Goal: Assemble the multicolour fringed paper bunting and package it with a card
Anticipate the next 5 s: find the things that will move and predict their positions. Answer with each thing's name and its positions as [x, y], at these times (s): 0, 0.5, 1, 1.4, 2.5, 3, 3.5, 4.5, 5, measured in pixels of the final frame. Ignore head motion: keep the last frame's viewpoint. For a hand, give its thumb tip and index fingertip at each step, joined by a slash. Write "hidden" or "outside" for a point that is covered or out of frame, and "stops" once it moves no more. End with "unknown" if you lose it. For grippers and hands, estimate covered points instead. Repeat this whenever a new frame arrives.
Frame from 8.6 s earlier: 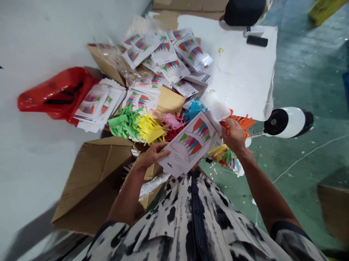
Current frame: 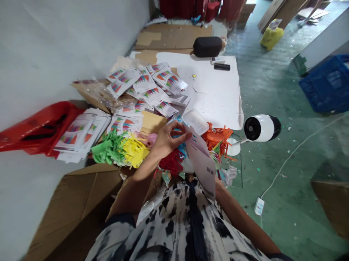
white printed bunting card package: [201, 161] [204, 159] [197, 154] [197, 155] [205, 148] [205, 150] [202, 154] [201, 158] [201, 163]
left hand: [192, 136]/[185, 134] [184, 129]/[185, 130] [190, 135]/[177, 134] [192, 133]/[178, 133] [190, 147]/[189, 138] [191, 145]/[187, 134] [185, 144]/[188, 141] [181, 152]/[176, 147] [181, 152]/[176, 156]

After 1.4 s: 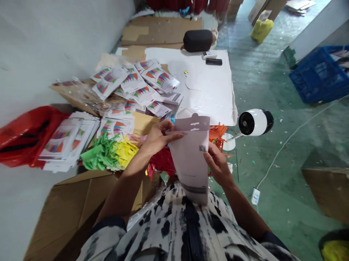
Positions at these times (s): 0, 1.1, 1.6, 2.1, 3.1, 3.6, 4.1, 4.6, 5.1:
white printed bunting card package: [191, 157] [200, 148] [200, 150] [196, 154] [195, 160] [195, 164] [196, 167] [194, 167] [196, 158]
left hand: [184, 135]/[170, 135] [184, 149]/[182, 139] [185, 147]/[180, 135] [178, 146]/[182, 142] [174, 155]/[170, 149] [174, 154]/[170, 159] [175, 147]/[176, 151] [173, 143]/[173, 155] [177, 147]/[171, 141]
right hand: [205, 153]/[200, 142] [212, 150]/[211, 148] [213, 154]/[213, 149] [216, 151]/[208, 147] [216, 152]/[217, 150] [215, 152]/[217, 153] [212, 152]/[214, 149] [208, 150]/[211, 146] [216, 148]/[214, 142]

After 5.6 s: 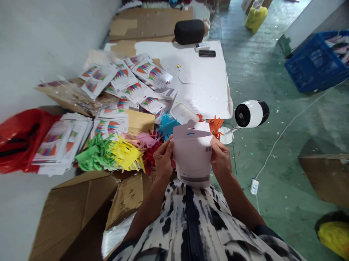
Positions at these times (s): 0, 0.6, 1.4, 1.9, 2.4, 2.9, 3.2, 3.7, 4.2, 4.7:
white printed bunting card package: [193, 154] [192, 156] [192, 166] [193, 176] [196, 171] [199, 161] [196, 160] [192, 166] stops
left hand: [172, 143]/[170, 137] [172, 143]/[171, 144] [175, 141]/[173, 133] [175, 147]/[178, 144] [183, 149]/[178, 149] [182, 143]/[184, 140] [188, 140]/[189, 139] [193, 134]/[197, 137] [196, 153]/[192, 136] [196, 155]/[194, 147]
right hand: [212, 140]/[209, 135] [213, 141]/[212, 139] [209, 144]/[208, 137] [207, 146]/[203, 147] [208, 145]/[208, 141] [214, 138]/[212, 142] [202, 141]/[201, 142] [199, 148]/[204, 147] [196, 146]/[201, 148] [197, 152]/[197, 145]

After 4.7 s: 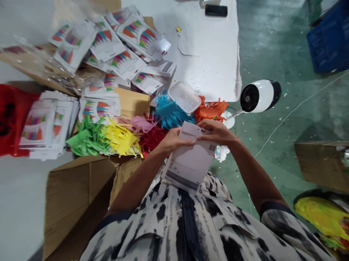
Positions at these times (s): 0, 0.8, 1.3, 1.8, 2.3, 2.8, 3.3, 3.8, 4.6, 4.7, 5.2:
white printed bunting card package: [190, 157] [190, 153] [193, 151] [193, 149] [192, 152] [194, 152] [188, 151] [182, 150] [154, 144] [151, 143] [170, 130]
left hand: [197, 144]/[194, 135] [198, 142]/[195, 134] [200, 142]/[198, 135] [199, 142]/[195, 134] [197, 141]/[195, 135] [204, 140]/[201, 136] [200, 143]/[198, 139] [199, 136]/[195, 138] [163, 114]/[168, 124] [157, 111]/[163, 121] [145, 110]/[147, 108]
right hand: [197, 140]/[198, 132] [198, 138]/[194, 123] [201, 137]/[199, 130] [201, 130]/[200, 128] [200, 129]/[198, 129] [206, 132]/[204, 131] [206, 136]/[204, 136] [197, 139]/[201, 140] [186, 130]/[187, 130] [183, 125]/[185, 125] [185, 115]/[189, 117]

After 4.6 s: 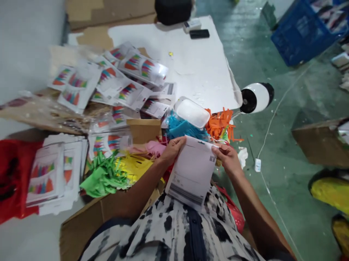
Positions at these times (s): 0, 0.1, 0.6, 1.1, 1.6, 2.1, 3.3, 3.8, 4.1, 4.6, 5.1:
white printed bunting card package: [192, 172] [187, 171] [192, 149] [187, 148] [205, 187] stops
yellow-brown sticker sheet: [145, 130] [145, 130] [145, 130] [153, 125] [192, 129] [200, 144] [202, 149] [200, 149] [201, 152] [201, 155] [198, 172]
left hand: [190, 139]/[191, 145] [182, 136]/[185, 143] [161, 135]/[162, 132] [142, 118]/[148, 115] [178, 123]/[183, 115] [212, 138]/[208, 144] [202, 136]/[202, 142] [203, 139]/[205, 144] [205, 142]/[204, 150] [213, 154]/[209, 153] [210, 155]/[196, 167]
right hand: [213, 148]/[210, 146] [207, 144]/[205, 142] [199, 131]/[202, 131] [199, 131]/[199, 126] [217, 134]/[215, 132] [226, 154]/[227, 145] [218, 149]/[216, 145] [211, 153]/[205, 149] [211, 154]/[208, 149] [214, 157]/[211, 154] [213, 161]/[211, 159]

